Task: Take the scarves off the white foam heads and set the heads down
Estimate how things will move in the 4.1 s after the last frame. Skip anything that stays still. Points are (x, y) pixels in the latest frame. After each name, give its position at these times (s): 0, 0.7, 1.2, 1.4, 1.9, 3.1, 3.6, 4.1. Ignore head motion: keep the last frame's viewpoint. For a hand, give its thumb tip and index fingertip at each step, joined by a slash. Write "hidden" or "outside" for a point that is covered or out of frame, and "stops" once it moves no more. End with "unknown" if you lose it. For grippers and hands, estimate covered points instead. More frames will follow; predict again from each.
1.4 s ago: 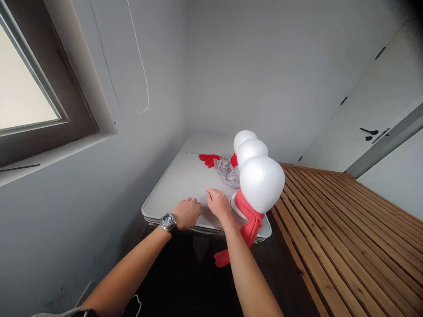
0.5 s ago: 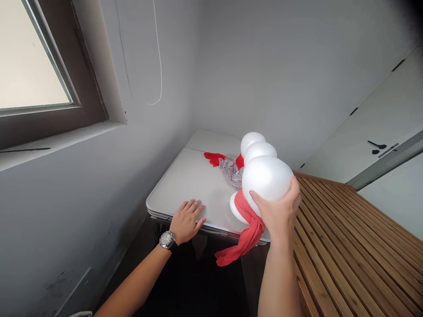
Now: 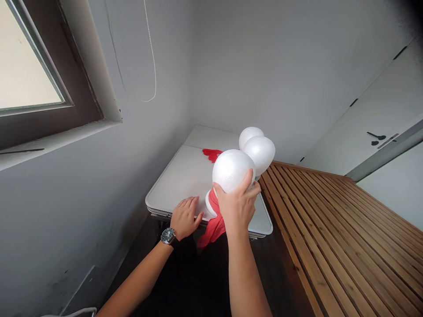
white foam head: (232, 175) (241, 182) (241, 182) (241, 182) (241, 182) (241, 182) (241, 182) (228, 181)
coral scarf: (214, 223) (219, 219) (218, 217) (213, 211) (217, 215) (238, 222) (199, 188) (227, 183)
left hand: (201, 212)/(201, 198) (223, 213)/(222, 213) (222, 206)/(217, 221) (225, 210)/(218, 224) (217, 208)/(212, 216) (195, 179)/(195, 181) (217, 212)/(208, 195) (221, 214)/(212, 199)
right hand: (216, 183)/(251, 170) (228, 210)/(227, 210) (227, 201)/(227, 217) (224, 204)/(226, 218) (227, 206)/(226, 216) unknown

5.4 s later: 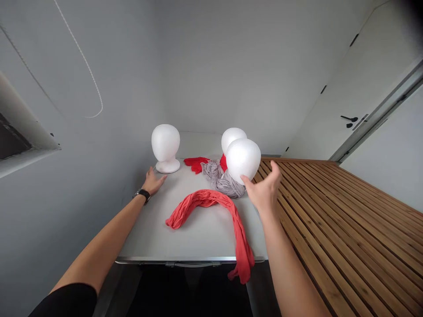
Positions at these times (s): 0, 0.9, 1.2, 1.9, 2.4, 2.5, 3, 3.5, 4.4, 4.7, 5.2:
white foam head: (243, 162) (274, 154) (370, 131) (211, 248) (211, 314) stops
gray scarf: (223, 179) (244, 243) outside (211, 306) (212, 286) (211, 287) (208, 299) (208, 292) (198, 281) (188, 252) (197, 240)
left hand: (167, 176)/(153, 168) (166, 227)/(167, 211) (187, 245)/(193, 231) (213, 253)/(207, 246) (211, 264)/(210, 254) (212, 262)/(211, 255) (212, 256)/(213, 251) (213, 254)/(213, 259) (187, 243)/(190, 244) (168, 233)/(171, 231) (165, 216)/(167, 216)

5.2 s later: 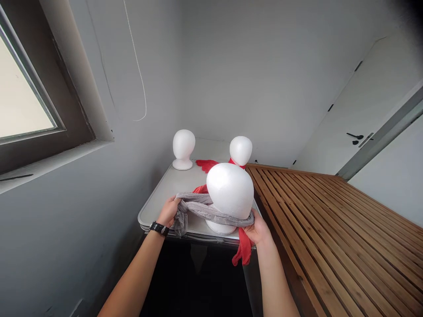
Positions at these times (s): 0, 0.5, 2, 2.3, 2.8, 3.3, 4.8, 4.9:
white foam head: (229, 195) (229, 195) (214, 200) (166, 151) (176, 159) stops
white foam head: (241, 151) (241, 151) (241, 151) (241, 151) (241, 151) (239, 151) (254, 203) (227, 197)
gray scarf: (208, 212) (226, 226) (247, 222) stops
bright red scarf: (209, 165) (209, 165) (209, 165) (209, 165) (209, 165) (219, 166) (222, 257) (216, 259)
left hand: (184, 196)/(184, 198) (177, 190)/(174, 193) (217, 220)/(212, 206) (177, 176)/(169, 166) (177, 175)/(172, 166) (169, 200)/(163, 191) (216, 248)/(209, 208) (216, 239)/(208, 204)
right hand: (247, 204)/(244, 206) (245, 207)/(245, 202) (229, 233)/(219, 224) (234, 236)/(225, 233) (240, 226)/(234, 222) (236, 171)/(240, 169) (238, 274)/(245, 244) (224, 259)/(228, 234)

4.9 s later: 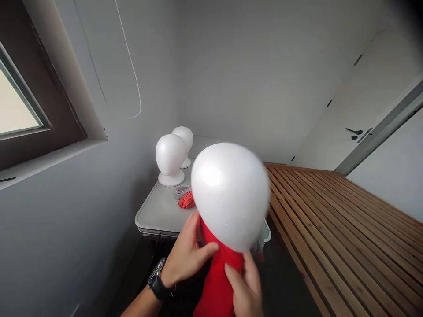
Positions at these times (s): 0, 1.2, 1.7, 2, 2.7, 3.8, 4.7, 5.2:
white foam head: (230, 199) (224, 196) (224, 196) (224, 196) (224, 196) (224, 196) (224, 196) (215, 207)
bright red scarf: (220, 273) (212, 248) (205, 245) (201, 228) (209, 237) (239, 245) (194, 192) (214, 192)
left hand: (218, 243)/(208, 205) (214, 223)/(212, 235) (194, 216)/(196, 215) (191, 214)/(191, 216) (201, 222)/(204, 226) (173, 202)/(174, 200) (204, 220)/(202, 206) (223, 236)/(214, 221)
right hand: (227, 263)/(230, 236) (214, 225)/(208, 225) (237, 225)/(236, 229) (246, 224)/(245, 229) (224, 231)/(227, 252) (259, 216)/(255, 218) (245, 212)/(244, 202) (227, 241)/(221, 235)

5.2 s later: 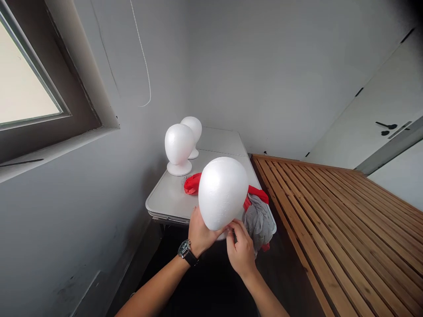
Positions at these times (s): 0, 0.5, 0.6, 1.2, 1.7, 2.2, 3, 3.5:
white foam head: (222, 195) (155, 166) (154, 165) (159, 168) (157, 171) (158, 170) (164, 172) (165, 172)
left hand: (228, 225)/(219, 210) (170, 190)/(161, 180) (170, 187)/(161, 178) (169, 191)/(163, 187) (169, 194)/(163, 188) (169, 194)/(162, 184) (172, 196)/(167, 189) (172, 197)/(165, 187)
right hand: (231, 230)/(225, 224) (236, 234)/(234, 226) (236, 237)/(234, 227) (231, 236)/(227, 228) (228, 237)/(224, 229) (224, 238)/(219, 230) (220, 242)/(215, 235) (221, 244)/(216, 236)

